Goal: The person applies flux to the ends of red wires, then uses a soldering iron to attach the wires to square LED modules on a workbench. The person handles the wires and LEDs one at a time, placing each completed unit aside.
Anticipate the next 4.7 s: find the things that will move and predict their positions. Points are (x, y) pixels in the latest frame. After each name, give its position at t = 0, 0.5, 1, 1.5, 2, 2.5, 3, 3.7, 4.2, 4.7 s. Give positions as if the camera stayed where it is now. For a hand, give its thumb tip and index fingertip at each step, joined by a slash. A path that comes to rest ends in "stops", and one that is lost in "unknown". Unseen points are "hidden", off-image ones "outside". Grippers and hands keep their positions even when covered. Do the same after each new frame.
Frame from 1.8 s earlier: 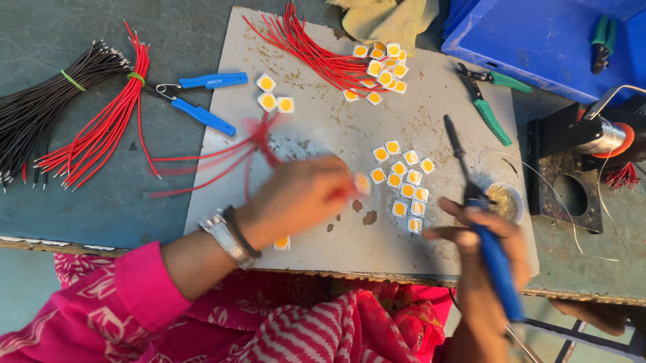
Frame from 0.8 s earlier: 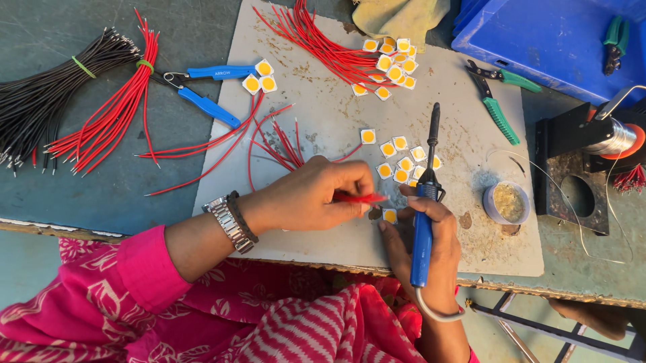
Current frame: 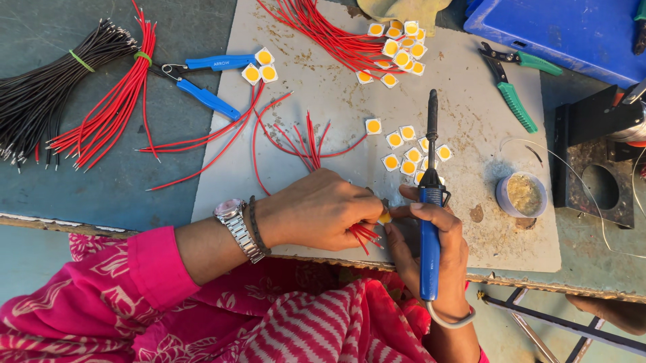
blue soldering iron: (430, 212) (441, 214) (542, 279) (517, 261) (517, 261) (520, 263) (517, 264) (518, 262) (522, 269) (535, 226)
small bunch of red wires: (331, 195) (331, 188) (334, 187) (336, 187) (337, 187) (336, 189) (334, 187) (334, 188) (333, 187) (328, 182)
left hand: (366, 230)/(366, 219) (363, 232)/(367, 215) (359, 227)/(365, 216) (361, 225)/(364, 214) (361, 224)/(364, 214) (361, 226)/(362, 215) (361, 228)/(362, 215) (361, 228)/(362, 215) (361, 230)/(365, 215) (354, 222)/(365, 209)
right hand: (386, 227)/(420, 207) (404, 226)/(432, 205) (558, 289)/(564, 261) (509, 259)/(507, 242) (497, 253)/(500, 239) (504, 256)/(503, 241) (497, 259)/(497, 242) (491, 254)/(492, 241) (506, 260)/(508, 245) (528, 228)/(535, 213)

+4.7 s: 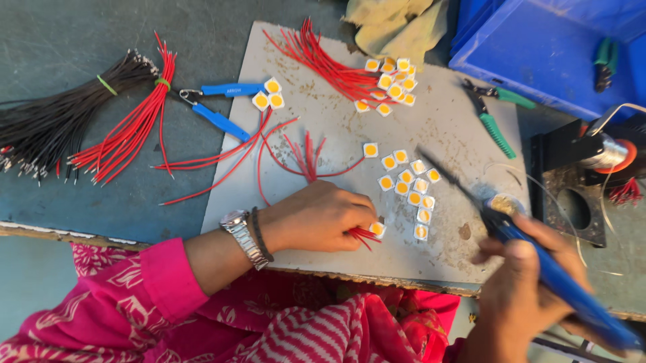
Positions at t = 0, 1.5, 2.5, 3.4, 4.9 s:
blue soldering iron: (517, 242) (415, 199) (407, 204) (525, 274) (490, 254)
small bunch of red wires: (328, 200) (316, 187) (320, 191) (322, 195) (326, 195)
square white and yellow LED module: (376, 229) (369, 159) stops
square white and yellow LED module: (387, 183) (381, 210) stops
left hand: (353, 238)/(362, 226) (356, 219)/(352, 208) (358, 224)/(356, 213) (353, 226)/(368, 212) (355, 226)/(364, 214)
right hand: (511, 244)/(517, 230) (383, 222)/(408, 188) (377, 225)/(398, 196) (538, 267)/(537, 253) (471, 237)/(474, 234)

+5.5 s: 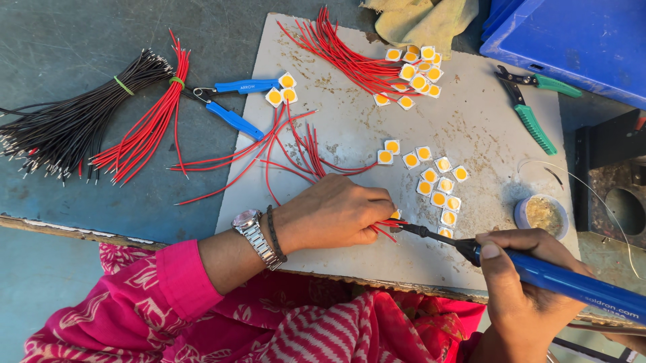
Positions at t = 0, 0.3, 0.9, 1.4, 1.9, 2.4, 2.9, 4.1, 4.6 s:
blue soldering iron: (519, 265) (519, 271) (591, 337) (489, 349) (494, 350) (516, 278) (469, 243) (491, 256) (593, 319)
small bunch of red wires: (340, 195) (337, 195) (330, 196) (302, 167) (294, 152) (329, 187) (342, 209) stops
square white and yellow LED module: (395, 215) (395, 215) (395, 215) (368, 164) (352, 109) (368, 118) stops
square white and yellow LED module: (445, 234) (445, 234) (445, 234) (445, 234) (445, 234) (445, 234) (430, 234) (400, 237) (400, 237)
left hand: (370, 229)/(379, 216) (368, 231)/(380, 217) (363, 234)/(382, 221) (345, 182)/(348, 168) (344, 147)/(337, 143) (374, 209)/(384, 189) (379, 244)/(376, 233) (379, 248)/(384, 236) (375, 246)/(383, 237)
right hand: (491, 243)/(494, 237) (493, 247)/(498, 242) (607, 349)/(604, 337) outside/(491, 358) (479, 355)/(494, 356) (478, 279)/(507, 279) (429, 254)/(465, 239) (468, 262)/(500, 235) (616, 320)/(626, 306)

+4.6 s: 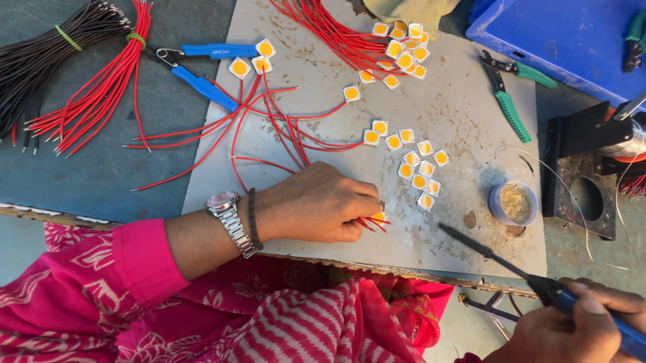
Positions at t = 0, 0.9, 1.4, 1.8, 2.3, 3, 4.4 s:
blue soldering iron: (553, 294) (504, 271) (512, 271) (507, 269) (512, 271) (472, 210) (426, 211)
small bunch of red wires: (325, 189) (330, 187) (332, 187) (331, 188) (330, 188) (321, 159) (325, 185)
square white and yellow LED module: (378, 216) (378, 216) (378, 216) (378, 216) (378, 216) (391, 122) (384, 133)
square white and yellow LED module: (426, 202) (426, 202) (426, 202) (426, 202) (426, 202) (426, 202) (387, 212)
left hand: (353, 226)/(361, 217) (357, 222)/(357, 214) (357, 221)/(359, 214) (356, 223)/(362, 217) (356, 223)/(360, 218) (368, 178)/(367, 167) (363, 224)/(363, 214)
right hand: (574, 294)/(583, 281) (492, 256)/(495, 250) (513, 266)/(516, 258) (494, 258)/(499, 250) (521, 267)/(521, 259) (443, 217)/(465, 197) (391, 226)/(421, 205)

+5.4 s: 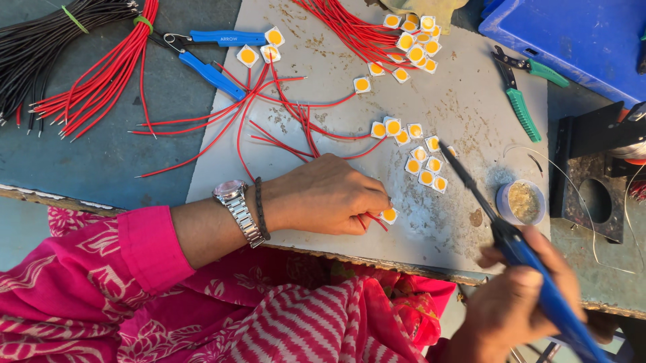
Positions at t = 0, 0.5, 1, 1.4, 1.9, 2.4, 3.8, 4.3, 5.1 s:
blue soldering iron: (520, 252) (522, 272) (521, 267) (528, 271) (521, 269) (530, 268) (433, 153) (423, 159) (415, 162)
small bunch of red wires: (328, 176) (332, 175) (332, 176) (334, 177) (335, 178) (334, 177) (303, 125) (312, 147) (314, 151)
square white and yellow LED module: (389, 215) (389, 215) (389, 215) (389, 215) (389, 215) (389, 215) (364, 108) stops
square white and yellow LED module: (402, 137) (402, 137) (402, 137) (402, 137) (402, 137) (402, 137) (395, 160) (384, 171) (381, 172)
left hand: (361, 219)/(366, 213) (365, 220)/(374, 213) (368, 220)/(373, 214) (366, 222)/(371, 212) (368, 222)/(373, 215) (367, 223)/(372, 216) (361, 134)/(363, 124) (359, 178)/(353, 169) (358, 185)/(351, 178)
right hand: (526, 270)/(534, 244) (522, 270)/(521, 250) (507, 261)/(510, 245) (531, 271)/(534, 257) (507, 262)/(511, 246) (536, 267)/(535, 254) (415, 177)/(427, 141) (387, 182)/(414, 149) (382, 189)/(403, 155)

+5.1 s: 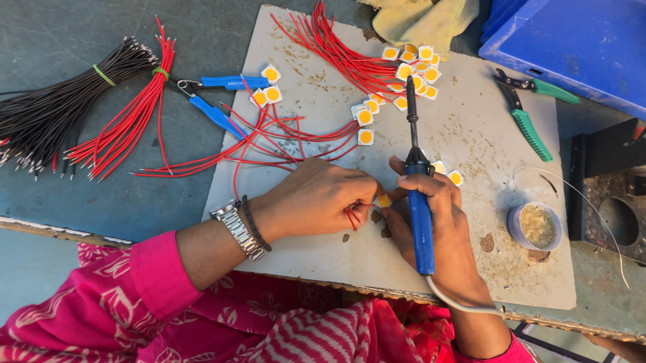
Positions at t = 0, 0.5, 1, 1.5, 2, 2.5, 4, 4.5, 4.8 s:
blue soldering iron: (419, 190) (457, 201) (537, 262) (508, 243) (502, 240) (517, 243) outside outside outside
small bunch of red wires: (318, 182) (324, 184) (331, 183) (331, 182) (331, 183) (332, 181) (321, 199) stops
left hand: (363, 213)/(355, 207) (364, 210)/(363, 203) (369, 209)/(367, 203) (369, 211)/(366, 205) (368, 211)/(366, 204) (368, 211)/(367, 203) (358, 234)/(358, 229) (355, 232)/(351, 228) (355, 232)/(351, 229)
right hand: (387, 216)/(405, 184) (432, 208)/(453, 173) (560, 256)/(553, 250) (493, 232)/(492, 223) (480, 224)/(481, 210) (508, 237)/(506, 224) outside outside outside

